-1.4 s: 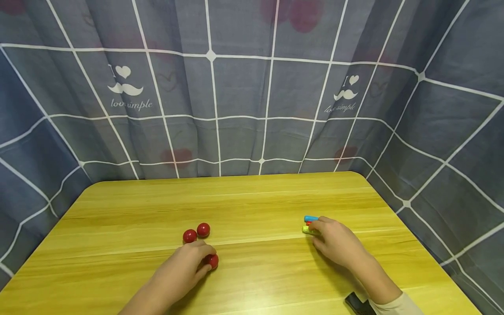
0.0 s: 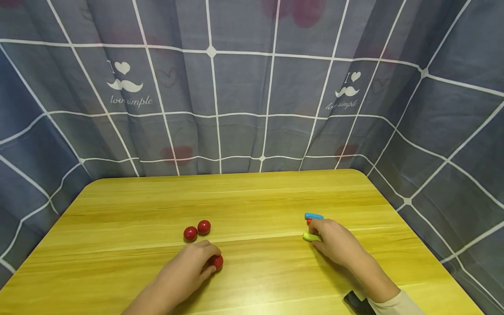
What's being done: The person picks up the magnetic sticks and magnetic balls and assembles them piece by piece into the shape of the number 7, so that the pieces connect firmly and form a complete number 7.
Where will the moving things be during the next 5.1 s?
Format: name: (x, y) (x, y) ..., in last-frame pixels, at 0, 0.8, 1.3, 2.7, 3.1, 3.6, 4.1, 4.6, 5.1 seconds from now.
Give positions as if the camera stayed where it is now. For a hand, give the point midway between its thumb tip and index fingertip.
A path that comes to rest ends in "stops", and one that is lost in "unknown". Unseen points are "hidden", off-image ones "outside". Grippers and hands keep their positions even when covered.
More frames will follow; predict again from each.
yellow-green magnetic stick: (311, 237) (295, 242) (280, 247) (249, 260) (245, 260) (242, 260) (236, 261) (232, 261) (230, 263)
right hand: (311, 242) (294, 248) (280, 252) (248, 264) (244, 264) (240, 265) (235, 265) (231, 266) (228, 265)

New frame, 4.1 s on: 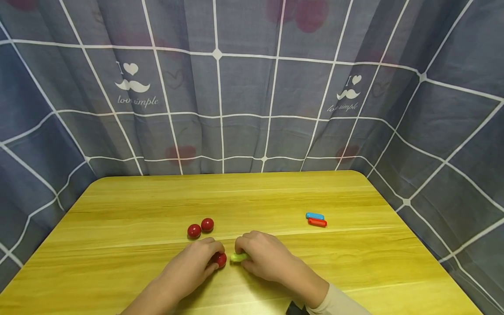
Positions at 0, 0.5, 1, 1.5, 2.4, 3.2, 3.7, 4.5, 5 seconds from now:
red magnetic ball: (207, 225) (207, 225) (207, 225) (207, 225) (207, 225) (210, 227) (215, 231) (234, 235) (246, 241)
right hand: (239, 261) (235, 262) (232, 261) (227, 251) (211, 233) (208, 235) (208, 236) (228, 238) (240, 245)

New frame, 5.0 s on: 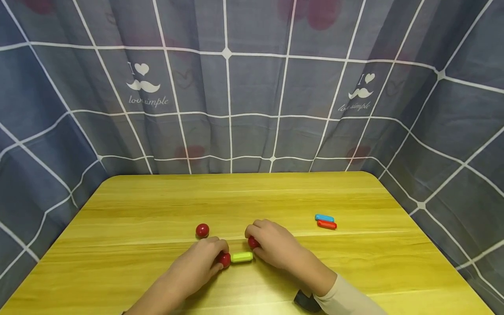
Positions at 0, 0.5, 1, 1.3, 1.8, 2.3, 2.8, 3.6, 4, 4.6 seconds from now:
red magnetic ball: (254, 242) (260, 249) (261, 254) stops
red magnetic stick: (327, 225) (327, 225) (327, 225) (327, 225) (327, 225) (327, 225) (326, 224) (326, 229) (316, 234) (298, 250)
right hand: (248, 246) (255, 254) (254, 259) (254, 260) (268, 253) (298, 232) (321, 225) (325, 234) (313, 238) (296, 254)

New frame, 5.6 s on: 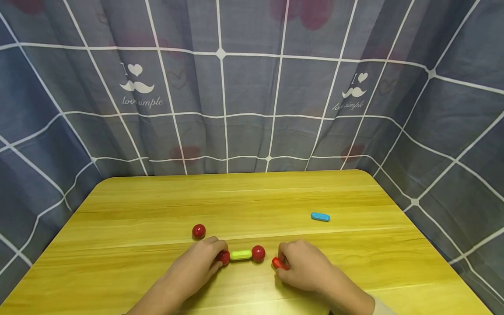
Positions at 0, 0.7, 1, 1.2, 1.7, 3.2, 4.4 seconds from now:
red magnetic stick: (280, 265) (265, 269) (265, 272) (264, 272) (261, 276) stops
right hand: (279, 271) (264, 278) (262, 277) (260, 278) (258, 282) (272, 265) (314, 222)

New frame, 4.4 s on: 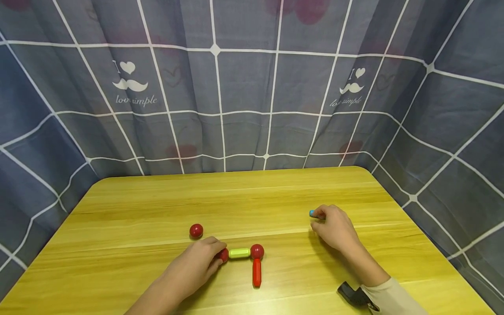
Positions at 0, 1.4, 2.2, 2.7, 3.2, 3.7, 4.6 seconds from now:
blue magnetic stick: (316, 214) (320, 223) (317, 226) (311, 233) (305, 239) (298, 246) (287, 264)
right hand: (312, 220) (317, 225) (314, 228) (308, 235) (301, 242) (293, 250) (283, 271)

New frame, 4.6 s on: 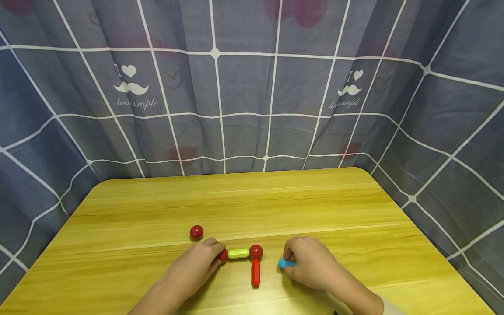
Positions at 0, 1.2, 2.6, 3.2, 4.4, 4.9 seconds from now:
red magnetic stick: (256, 273) (256, 273) (256, 273) (256, 273) (257, 264) (258, 261)
blue magnetic stick: (287, 264) (271, 291) (259, 297) (256, 300) (252, 301) (252, 301)
left hand: (221, 261) (221, 262) (220, 261) (224, 259) (198, 231) (198, 243)
right hand: (283, 271) (269, 299) (264, 305) (259, 308) (254, 295) (246, 304)

